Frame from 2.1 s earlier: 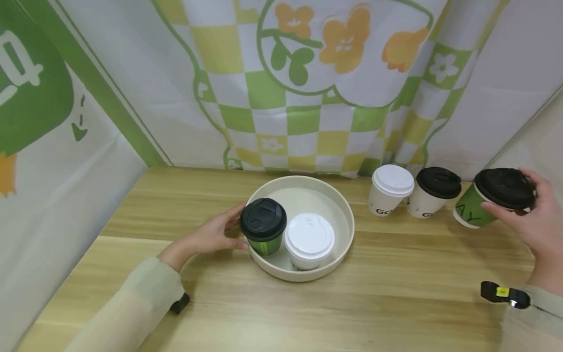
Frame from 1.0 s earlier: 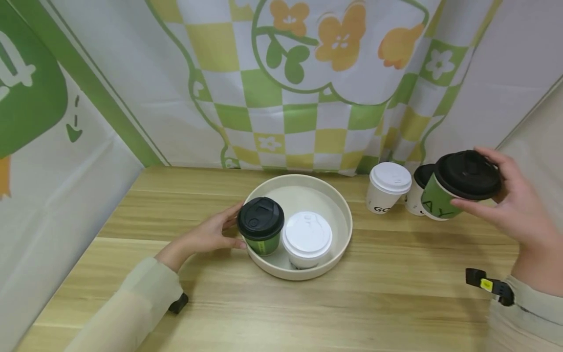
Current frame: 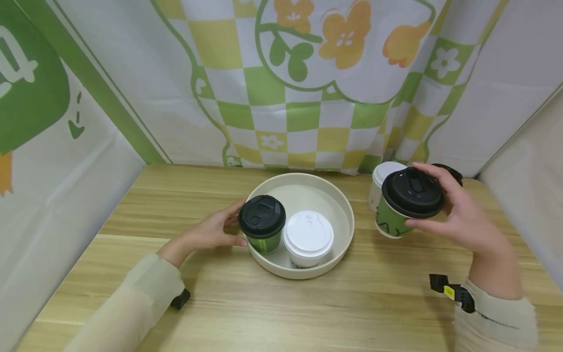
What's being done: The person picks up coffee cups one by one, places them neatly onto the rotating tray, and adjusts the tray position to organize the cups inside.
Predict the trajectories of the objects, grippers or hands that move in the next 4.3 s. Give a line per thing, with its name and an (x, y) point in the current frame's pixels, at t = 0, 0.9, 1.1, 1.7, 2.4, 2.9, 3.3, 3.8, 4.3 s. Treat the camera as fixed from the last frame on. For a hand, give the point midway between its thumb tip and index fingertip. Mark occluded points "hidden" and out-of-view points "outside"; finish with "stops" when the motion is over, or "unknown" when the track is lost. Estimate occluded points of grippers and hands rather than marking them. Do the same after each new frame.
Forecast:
small green cup with black lid: (263, 224) (263, 224) (262, 223) (259, 218) (257, 211) (257, 209) (257, 208) stops
white cup with white lid: (308, 239) (308, 239) (307, 238) (300, 239) (291, 238) (287, 237) (287, 236) (287, 236) (280, 235)
large green cup with black lid: (406, 202) (400, 205) (404, 204) (406, 204) (398, 207) (392, 209) (390, 209) stops
left hand: (242, 218) (242, 235) (244, 235) (245, 230) (244, 225) (242, 222) (240, 221) (243, 231) (244, 226)
right hand: (401, 194) (395, 197) (397, 196) (399, 197) (391, 199) (384, 201) (381, 203) stops

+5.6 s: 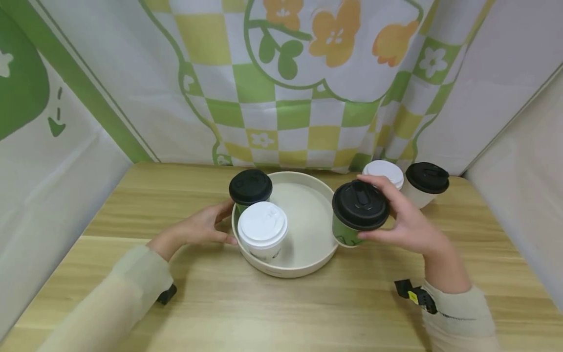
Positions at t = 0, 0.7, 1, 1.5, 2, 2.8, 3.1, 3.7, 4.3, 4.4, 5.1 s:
large green cup with black lid: (358, 212) (329, 217) (319, 222) (315, 227) (312, 233) stops
right hand: (349, 206) (320, 211) (310, 216) (304, 222) (302, 228) (303, 229) (304, 228) (309, 228) (312, 229) (316, 227) (339, 210)

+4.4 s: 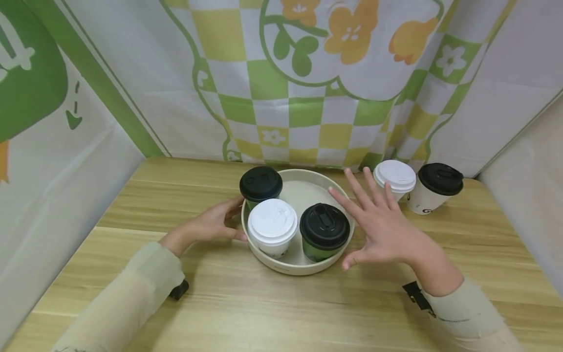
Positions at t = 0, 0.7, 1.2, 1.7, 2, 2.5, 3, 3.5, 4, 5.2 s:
white cup with black lid: (435, 189) (435, 189) (435, 189) (435, 189) (435, 189) (435, 189) (435, 189) (434, 189) (436, 190) (453, 189)
right hand: (326, 226) (350, 209) (376, 194) (406, 182) (417, 180) (430, 176) (434, 174) (430, 176) (429, 178) (445, 178)

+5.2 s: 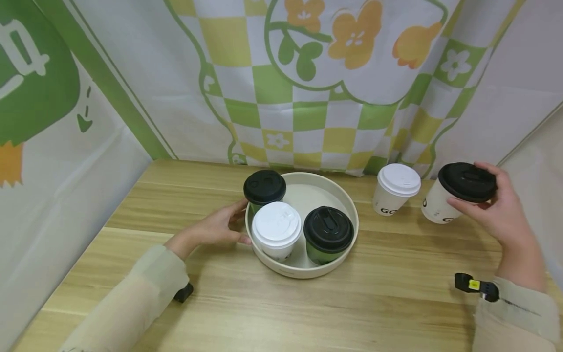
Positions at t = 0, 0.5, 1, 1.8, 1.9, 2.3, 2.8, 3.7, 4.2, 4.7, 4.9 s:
small green cup with black lid: (265, 195) (265, 195) (265, 195) (265, 195) (265, 195) (265, 195) (265, 195) (270, 187) (273, 184) stops
white cup with white lid: (277, 231) (277, 231) (277, 231) (277, 231) (277, 231) (277, 231) (277, 231) (270, 224) (267, 220) stops
large green cup with black lid: (327, 235) (327, 235) (327, 235) (327, 235) (327, 235) (327, 235) (327, 235) (317, 238) (311, 239) stops
white cup with black lid: (457, 193) (457, 191) (441, 193) (416, 202) (414, 202) (410, 205) (407, 206) (403, 208) (401, 208) stops
right hand: (450, 181) (450, 183) (435, 186) (408, 194) (406, 194) (402, 196) (399, 197) (395, 198) (393, 199) (389, 199) (388, 199)

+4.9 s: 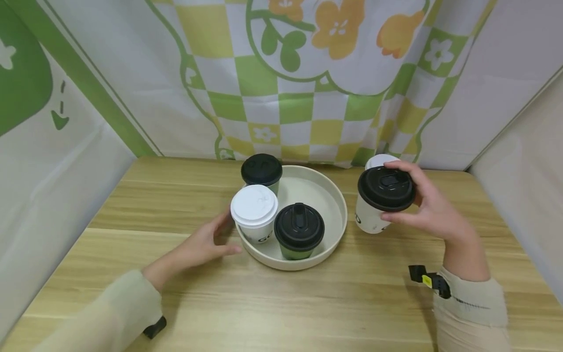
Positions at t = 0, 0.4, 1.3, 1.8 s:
small green cup with black lid: (262, 177) (262, 177) (270, 173) (274, 172)
white cup with white lid: (255, 213) (255, 213) (252, 205) (251, 202)
large green cup with black lid: (299, 231) (299, 231) (287, 232) (282, 232)

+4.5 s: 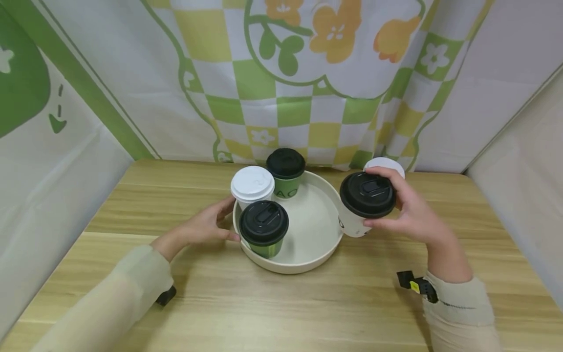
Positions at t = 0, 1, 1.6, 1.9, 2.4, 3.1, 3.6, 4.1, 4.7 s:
white cup with black lid: (364, 203) (341, 206) (326, 213) (320, 219) (313, 229) stops
right hand: (357, 196) (333, 199) (319, 207) (312, 214) (304, 224) (303, 227) (309, 225) (313, 222) (327, 207)

